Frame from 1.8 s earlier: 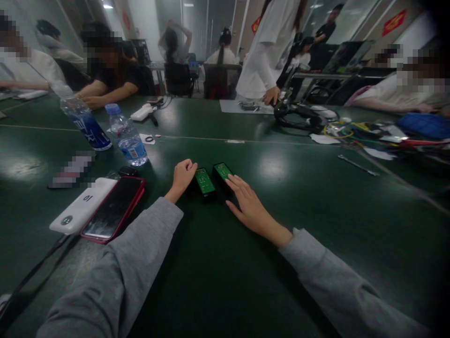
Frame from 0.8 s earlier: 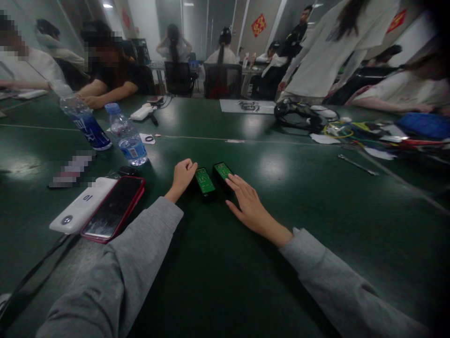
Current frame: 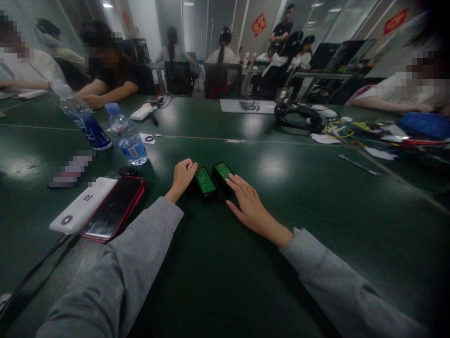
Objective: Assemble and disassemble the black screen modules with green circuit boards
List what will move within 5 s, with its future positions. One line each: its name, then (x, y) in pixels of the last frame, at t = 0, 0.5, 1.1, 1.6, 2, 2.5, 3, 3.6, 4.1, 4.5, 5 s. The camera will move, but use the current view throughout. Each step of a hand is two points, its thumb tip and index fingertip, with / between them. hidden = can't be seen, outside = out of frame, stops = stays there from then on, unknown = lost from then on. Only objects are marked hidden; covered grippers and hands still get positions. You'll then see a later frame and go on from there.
black module casing: (223, 177) (223, 177) (224, 177) (227, 176) (227, 176) (229, 178) (231, 179) (228, 180) (226, 181) (230, 183) (235, 178)
green circuit board with screen: (224, 171) (224, 171) (225, 172) (227, 173) (228, 173) (229, 175) (231, 175) (227, 179) (222, 185) (224, 186) (236, 170)
right hand: (230, 202)/(226, 179) (229, 202)/(226, 180) (229, 201)/(224, 181) (230, 202)/(226, 182) (234, 198)/(226, 186) (238, 195)/(229, 189) (240, 192)/(238, 176) (238, 196)/(232, 178) (233, 197)/(233, 178) (236, 196)/(238, 175) (236, 195)/(231, 178)

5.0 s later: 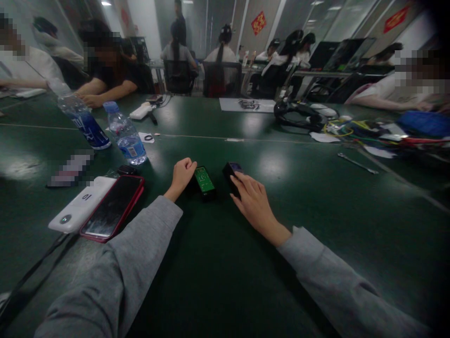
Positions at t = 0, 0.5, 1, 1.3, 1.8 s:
black module casing: (234, 177) (235, 177) (241, 172) (256, 163) (253, 172)
right hand: (236, 194)/(231, 177) (237, 190)/(239, 171) (245, 185)/(247, 168) (257, 178)/(263, 160) (257, 181)/(258, 168)

